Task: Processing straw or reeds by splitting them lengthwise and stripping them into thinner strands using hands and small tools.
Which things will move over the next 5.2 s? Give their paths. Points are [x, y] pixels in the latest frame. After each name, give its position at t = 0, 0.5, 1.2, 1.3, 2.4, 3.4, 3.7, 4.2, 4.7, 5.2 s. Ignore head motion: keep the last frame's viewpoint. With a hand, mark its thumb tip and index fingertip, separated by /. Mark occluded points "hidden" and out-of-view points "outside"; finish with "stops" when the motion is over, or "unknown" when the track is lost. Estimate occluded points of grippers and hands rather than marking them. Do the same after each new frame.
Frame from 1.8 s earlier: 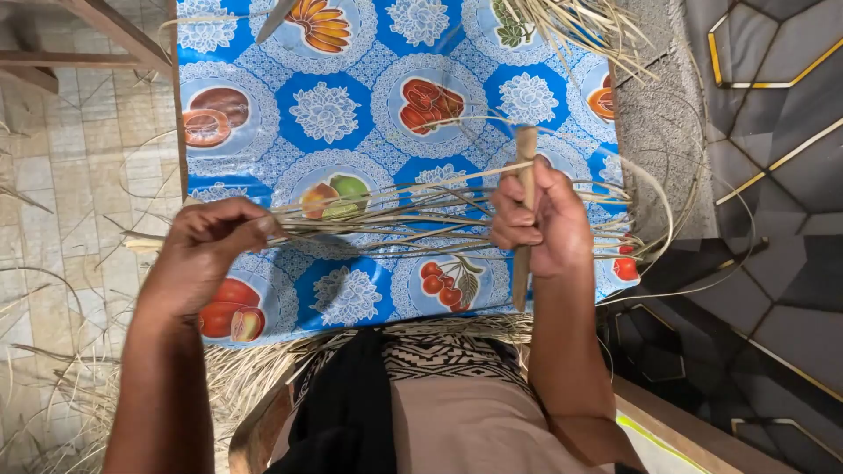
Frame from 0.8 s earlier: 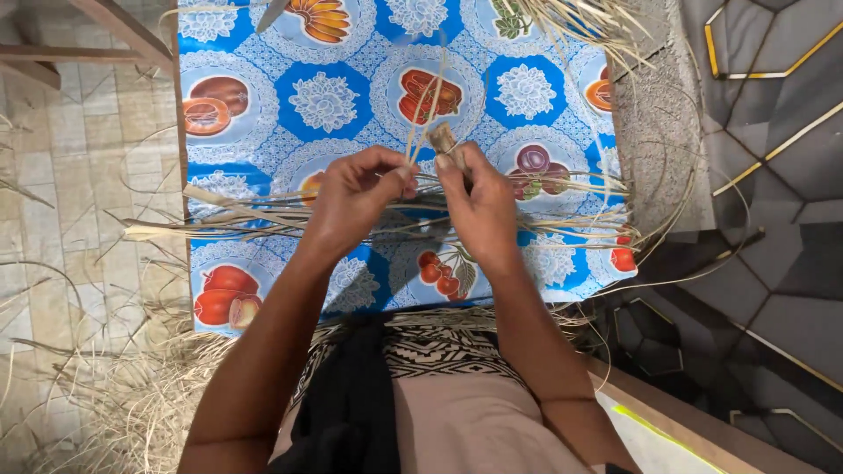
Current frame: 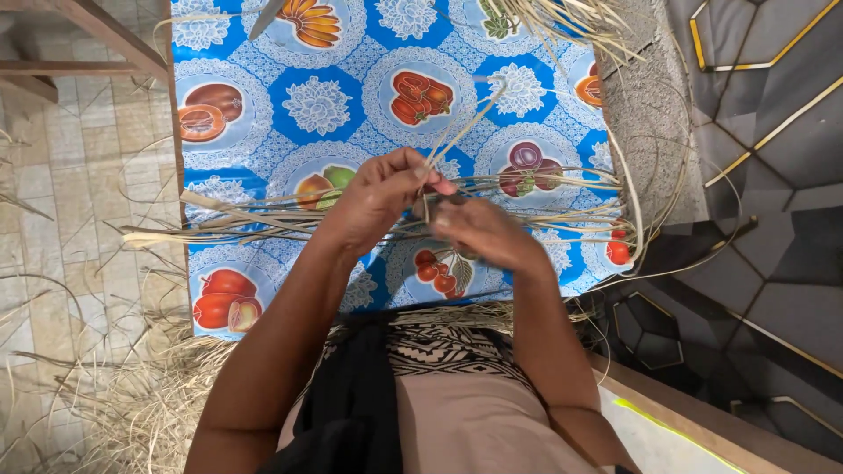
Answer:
flat wooden stick tool: [437, 213] [491, 195] [517, 176] [519, 183] [693, 222] [700, 232] [702, 235] [463, 179] [408, 154] [434, 208]
long pale reed strand: [432, 165] [471, 172] [407, 146] [383, 134] [559, 137] [499, 171] hidden hidden hidden hidden
thin pale reed strand: hidden hidden hidden hidden hidden hidden hidden [185, 171] [399, 133] [395, 147]
left hand: [429, 175]/[435, 178] [452, 196]/[459, 197] [401, 144]/[414, 153] [391, 144]/[404, 155] [425, 164]/[438, 160] [401, 164]/[401, 168] [390, 159]/[393, 162] [185, 153]/[187, 155] [377, 147]/[383, 141] [382, 149]/[391, 149]
right hand: [438, 213]/[442, 240] [493, 160]/[444, 142] [499, 149]/[489, 159] [500, 148]/[494, 159] [668, 164]/[689, 171] [596, 267]/[597, 277] [682, 228]/[695, 236] [429, 177]/[455, 157] [401, 134]/[395, 173] [413, 144]/[413, 169]

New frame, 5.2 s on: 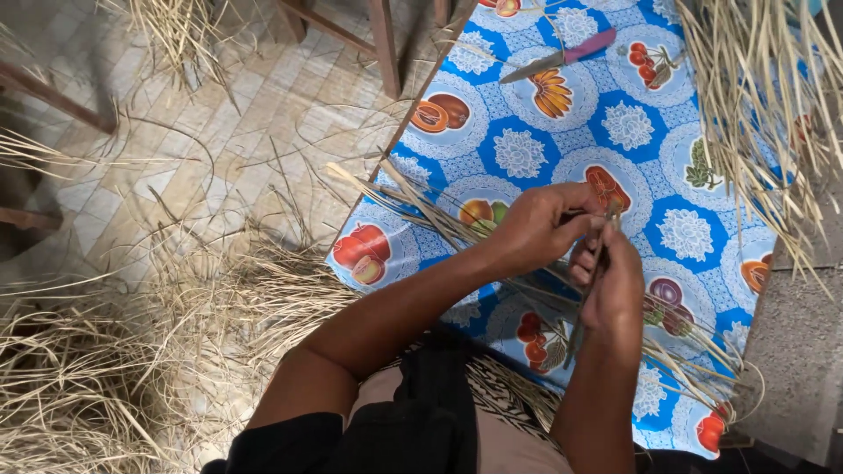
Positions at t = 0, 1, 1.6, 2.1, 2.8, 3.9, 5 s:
flat wooden stick tool: [593, 283] [690, 318] [634, 315] [596, 312] [598, 315] [618, 318] [610, 321]
thin pale reed strand: [599, 219] [650, 253] [476, 228] hidden hidden hidden hidden
long pale reed strand: hidden hidden [804, 215] [591, 249] [603, 252] [608, 255] [622, 252]
left hand: [595, 214]/[603, 219] [593, 244]/[605, 249] [498, 202]/[501, 187] [599, 251]/[597, 246] [603, 260]/[604, 268] [616, 262]/[622, 268] [623, 263]/[628, 259]
right hand: [612, 225]/[594, 243] [708, 267]/[709, 287] outside/[814, 265] [582, 273]/[566, 279] [595, 287]/[575, 296] [605, 282]/[580, 291] [600, 287]/[577, 304]

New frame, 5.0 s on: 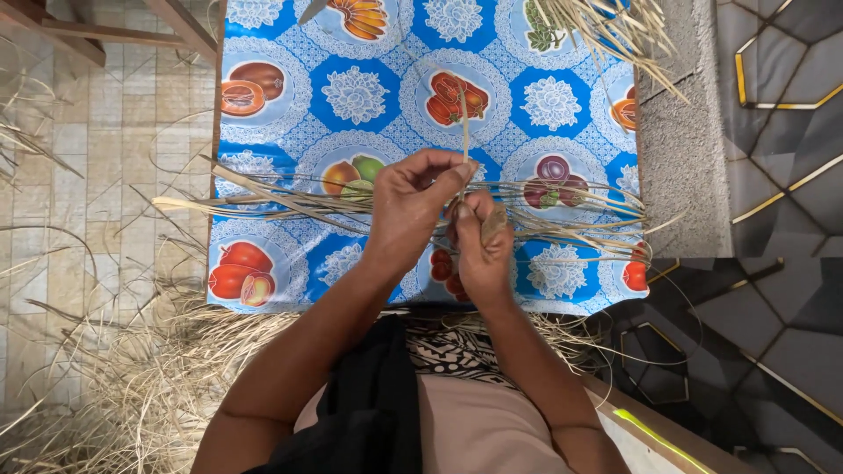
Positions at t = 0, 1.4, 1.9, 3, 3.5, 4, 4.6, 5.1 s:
flat wooden stick tool: [487, 230] [530, 184] [478, 202] [498, 210] [491, 233] [491, 246] [456, 261] [432, 285]
long pale reed strand: [465, 158] [482, 168] [472, 151] [460, 162] [469, 188] [482, 192] [474, 188] [469, 177]
left hand: [468, 170]/[471, 164] [452, 187]/[470, 179] [447, 170]/[458, 168] [443, 180]/[450, 174] [473, 183]/[478, 174] [494, 183]/[497, 176] [496, 167]/[503, 159] [507, 141]/[518, 137]
right hand: [464, 201]/[452, 228] [509, 144]/[493, 144] [474, 174]/[463, 197] [468, 196]/[464, 207] [457, 207]/[463, 226] [455, 225]/[445, 245] [428, 238]/[426, 253] [401, 296]/[388, 276]

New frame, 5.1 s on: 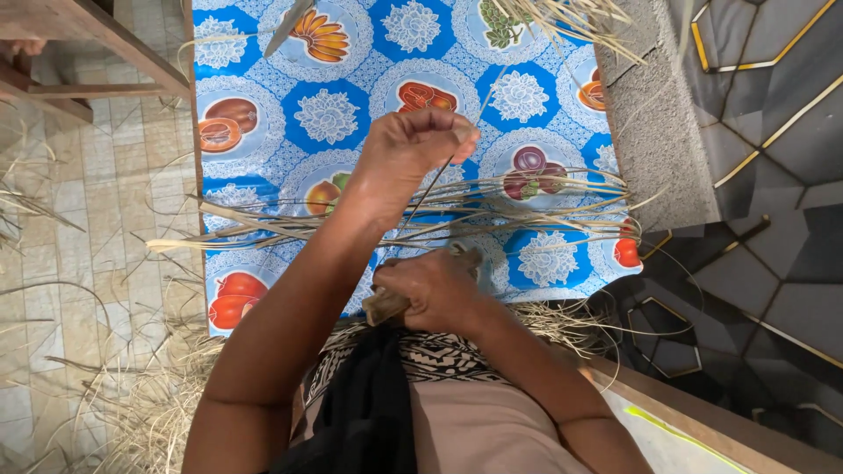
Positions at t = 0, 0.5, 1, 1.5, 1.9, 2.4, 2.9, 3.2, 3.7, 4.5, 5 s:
flat wooden stick tool: [419, 287] [566, 173] [513, 211] [469, 220] [487, 212] [448, 223] [456, 239] [468, 223] [468, 226] [467, 223] [539, 166]
long pale reed strand: [437, 178] [503, 155] [449, 144] [440, 179] [422, 184] [411, 188] [418, 206] [429, 194] [444, 174] [454, 197] [493, 176]
left hand: [466, 139]/[476, 133] [452, 181]/[471, 178] [392, 171]/[411, 169] [403, 185]/[419, 187] [333, 209]/[355, 213] [309, 214]/[305, 180] [395, 218]/[407, 224] [397, 214]/[417, 211] [418, 180]/[435, 180] [436, 203]/[447, 215] [457, 190]/[467, 186]
right hand: [391, 303]/[375, 284] [563, 122]/[536, 137] [520, 152]/[505, 167] [452, 174]/[445, 197] [482, 162]/[468, 179] [428, 180]/[423, 192] [440, 186]/[429, 211] [452, 174]/[442, 193] [448, 187]/[438, 174] [456, 171]/[464, 183] [527, 111]/[529, 129]

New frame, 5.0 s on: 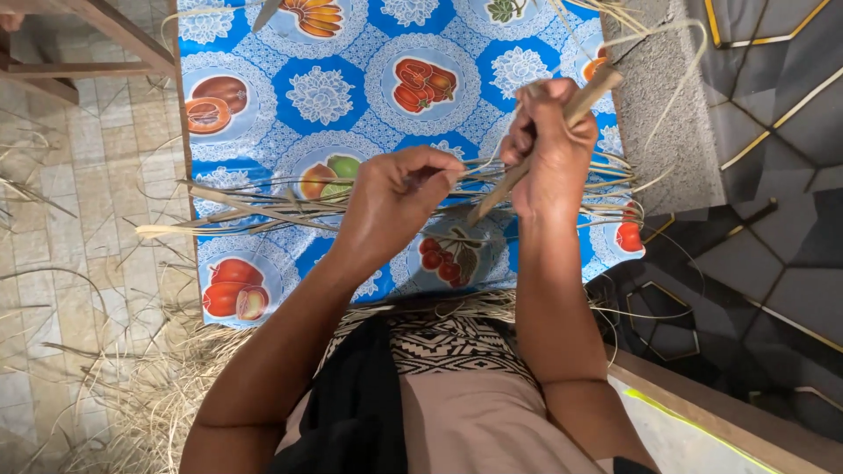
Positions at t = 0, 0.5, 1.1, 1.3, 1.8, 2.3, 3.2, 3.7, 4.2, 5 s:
flat wooden stick tool: [543, 147] [493, 172] [477, 194] [481, 194] [490, 196] [512, 181] [477, 181] [490, 193] [502, 204] [483, 202]
long pale reed strand: [494, 158] [457, 156] [453, 138] [463, 135] [481, 135] [490, 150] [452, 137] [448, 166] [455, 164] [437, 169]
left hand: [456, 173]/[467, 169] [447, 129]/[451, 124] [461, 105]/[466, 104] [463, 137]/[470, 127] [454, 148]/[469, 148] [460, 173]/[472, 179] [433, 160]/[429, 145] [420, 180]/[431, 186] [434, 188]/[452, 176] [438, 175]/[443, 164]
right hand: [531, 89]/[533, 107] [461, 144]/[451, 146] [457, 161]/[450, 171] [463, 154]/[458, 163] [471, 140]/[472, 136] [506, 125]/[502, 124] [448, 141]/[437, 163] [470, 146]/[464, 178] [476, 172]/[466, 195] [447, 176]/[445, 205]

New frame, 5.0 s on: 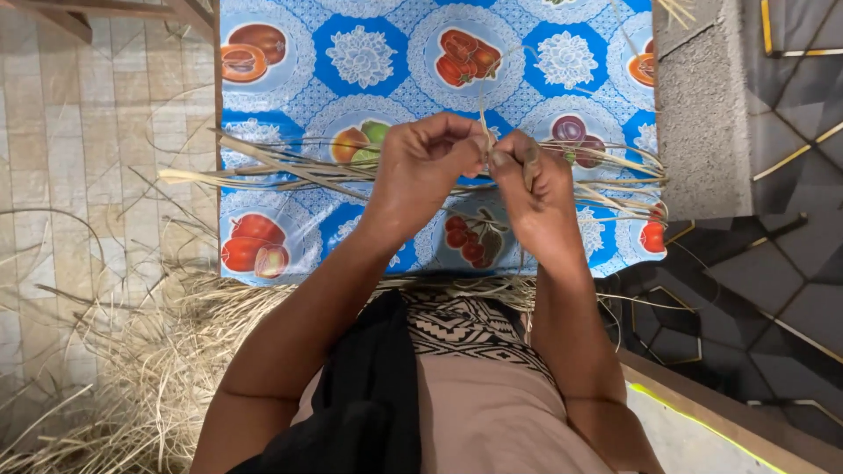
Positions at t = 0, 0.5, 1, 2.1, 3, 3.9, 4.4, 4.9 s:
flat wooden stick tool: [529, 178] [501, 196] [523, 159] [517, 178] [528, 179] [532, 184] [531, 186] [544, 176]
long pale reed strand: [487, 138] [484, 131] [488, 118] [507, 118] [524, 134] [534, 123] [537, 127] [537, 141]
left hand: [490, 145]/[495, 134] [483, 136]/[491, 140] [479, 91]/[494, 101] [485, 123]/[497, 129] [496, 152]/[506, 161] [518, 129]/[535, 138] [528, 137]/[542, 148] [518, 157]/[528, 163]
right hand: [496, 148]/[489, 177] [484, 163]/[483, 162] [498, 145]/[493, 177] [506, 118]/[502, 135] [534, 121]/[530, 128] [526, 130]/[524, 128] [532, 130]/[524, 135] [550, 125]/[542, 125]

